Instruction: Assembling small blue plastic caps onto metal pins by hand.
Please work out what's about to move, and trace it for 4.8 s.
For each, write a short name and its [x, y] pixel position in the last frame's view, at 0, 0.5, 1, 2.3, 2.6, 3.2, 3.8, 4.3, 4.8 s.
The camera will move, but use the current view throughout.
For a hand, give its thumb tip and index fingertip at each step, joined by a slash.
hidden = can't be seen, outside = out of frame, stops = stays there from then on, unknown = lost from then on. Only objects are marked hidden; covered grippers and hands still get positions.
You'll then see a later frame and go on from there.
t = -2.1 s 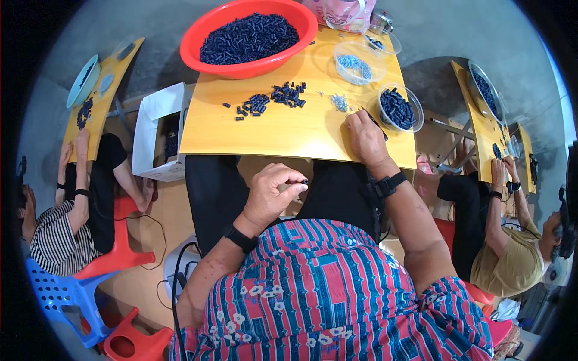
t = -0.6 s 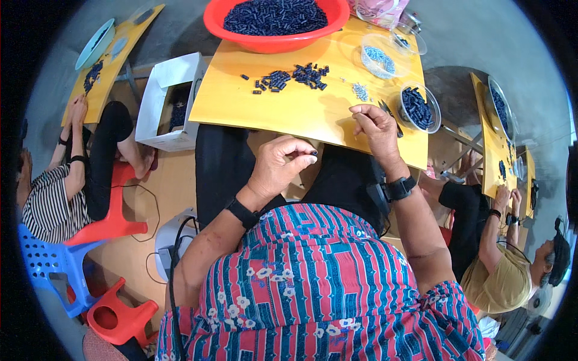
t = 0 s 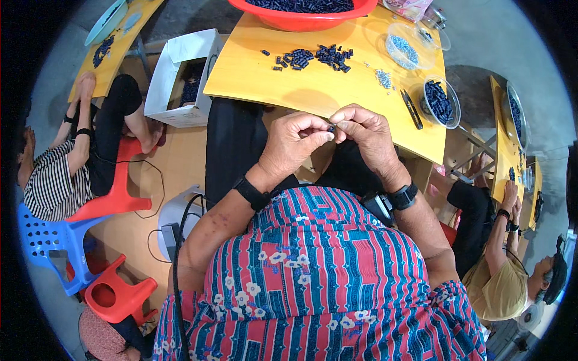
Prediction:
right hand: [340, 123]/[331, 121] [338, 129]/[328, 128] [331, 136]/[322, 131] [334, 133]/[326, 130] [333, 135]/[329, 130] [335, 133]/[329, 131] [335, 131]/[333, 125] [334, 136]/[329, 131] [334, 135]/[328, 128]

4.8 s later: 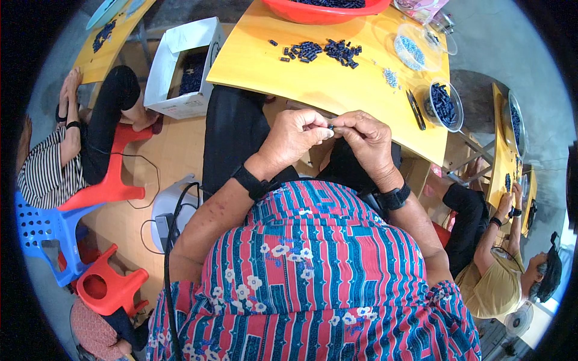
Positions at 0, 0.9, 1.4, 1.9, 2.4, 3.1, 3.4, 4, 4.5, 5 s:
small dark blue plastic insert: hidden [354, 68] [353, 68] [351, 67] [346, 84] [338, 113] [336, 118] [332, 121] [332, 124] [330, 126]
right hand: [339, 130]/[334, 123] [362, 88]/[363, 82] [359, 77]/[357, 66] [351, 72]/[352, 68] [352, 75]/[353, 72] [341, 117]/[338, 112] [342, 118]/[334, 113] [339, 120]/[331, 116] [339, 122]/[332, 118] [339, 128]/[331, 121]

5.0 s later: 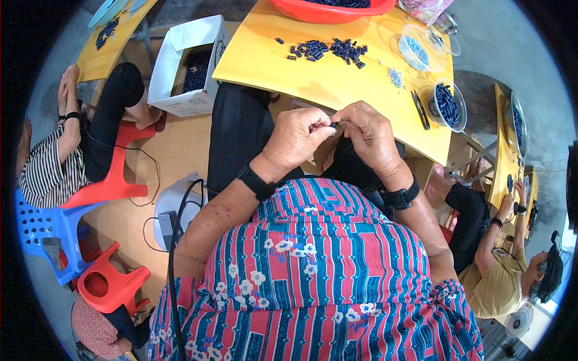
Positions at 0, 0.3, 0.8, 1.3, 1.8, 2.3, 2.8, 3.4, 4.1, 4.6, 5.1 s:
dark blue plastic cap: [333, 125] [329, 125] [331, 127] [331, 126] [330, 127] [332, 119] [343, 105] hidden hidden hidden [343, 103]
left hand: [331, 131]/[326, 128] [327, 129]/[325, 125] [329, 131]/[330, 132] [329, 131]/[331, 130] [330, 132]/[331, 131] [330, 124]/[331, 124] [340, 109]/[337, 105] [342, 109]/[335, 89] [343, 126]/[335, 102] [340, 115]/[336, 99] [339, 107]/[334, 105]
right hand: [345, 127]/[337, 120] [342, 129]/[334, 123] [338, 125]/[328, 119] [338, 123]/[328, 117] [336, 126]/[328, 119] [339, 123]/[331, 114] [359, 93]/[352, 82] [304, 91]/[302, 65] [299, 113]/[292, 76] [302, 99]/[297, 70] [344, 114]/[339, 97]

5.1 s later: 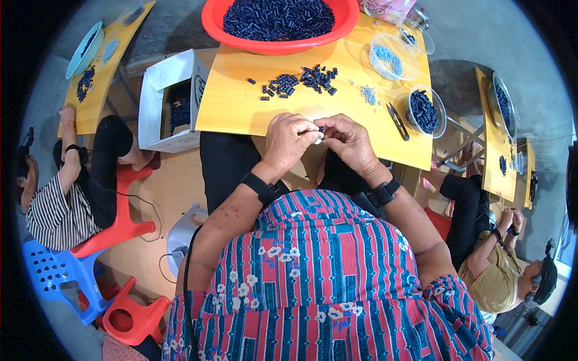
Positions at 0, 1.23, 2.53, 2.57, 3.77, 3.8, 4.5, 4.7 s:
dark blue plastic cap: hidden hidden [334, 115] [334, 115] [317, 126] stops
right hand: [325, 140]/[317, 125] [420, 107]/[421, 97] [335, 117]/[335, 113] [334, 118]/[335, 113] [325, 128]/[322, 122] [325, 127]/[321, 121] [323, 132]/[316, 116] [324, 129]/[322, 114]

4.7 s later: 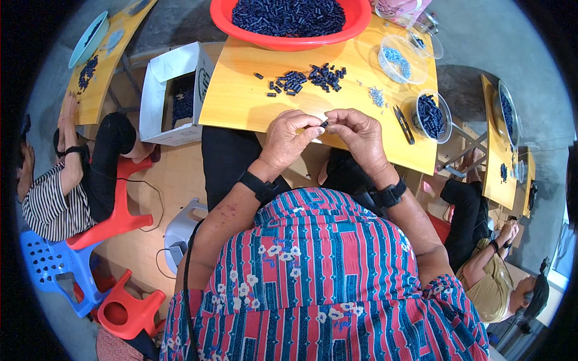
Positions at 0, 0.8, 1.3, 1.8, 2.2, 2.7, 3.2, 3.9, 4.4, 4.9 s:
right hand: [330, 128]/[328, 113] [336, 133]/[333, 127] [389, 114]/[388, 111] [384, 118]/[382, 117] [362, 123]/[361, 117] [332, 128]/[331, 122] [333, 125]/[333, 124] [328, 132]/[331, 126] [333, 127]/[328, 121] [329, 135]/[319, 125]

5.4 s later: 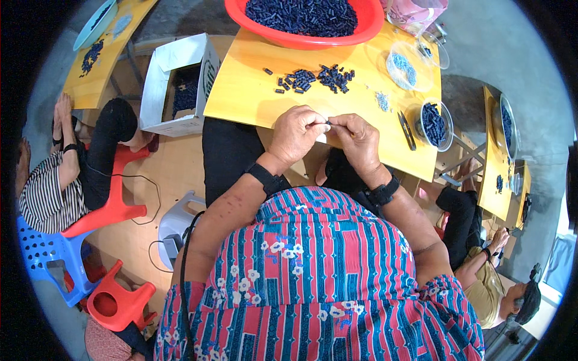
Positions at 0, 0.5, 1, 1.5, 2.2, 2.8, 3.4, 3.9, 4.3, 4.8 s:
dark blue plastic cap: [328, 123] [328, 125] [321, 132] [322, 133] [318, 118] [316, 117] [318, 118] stops
small dark blue plastic insert: hidden hidden [336, 93] [340, 96] [324, 125] [322, 119] stops
left hand: [324, 128]/[322, 125] [325, 131]/[322, 129] [319, 136]/[316, 132] [319, 138]/[318, 132] [315, 123]/[312, 120] [313, 121]/[309, 118] [315, 123]/[312, 118] [316, 126]/[313, 121] stops
right hand: [334, 128]/[332, 121] [335, 131]/[333, 126] [344, 101]/[345, 101] [347, 99]/[348, 103] [328, 128]/[328, 123] [327, 121]/[324, 119] [332, 117]/[326, 116] [329, 117]/[325, 118] stops

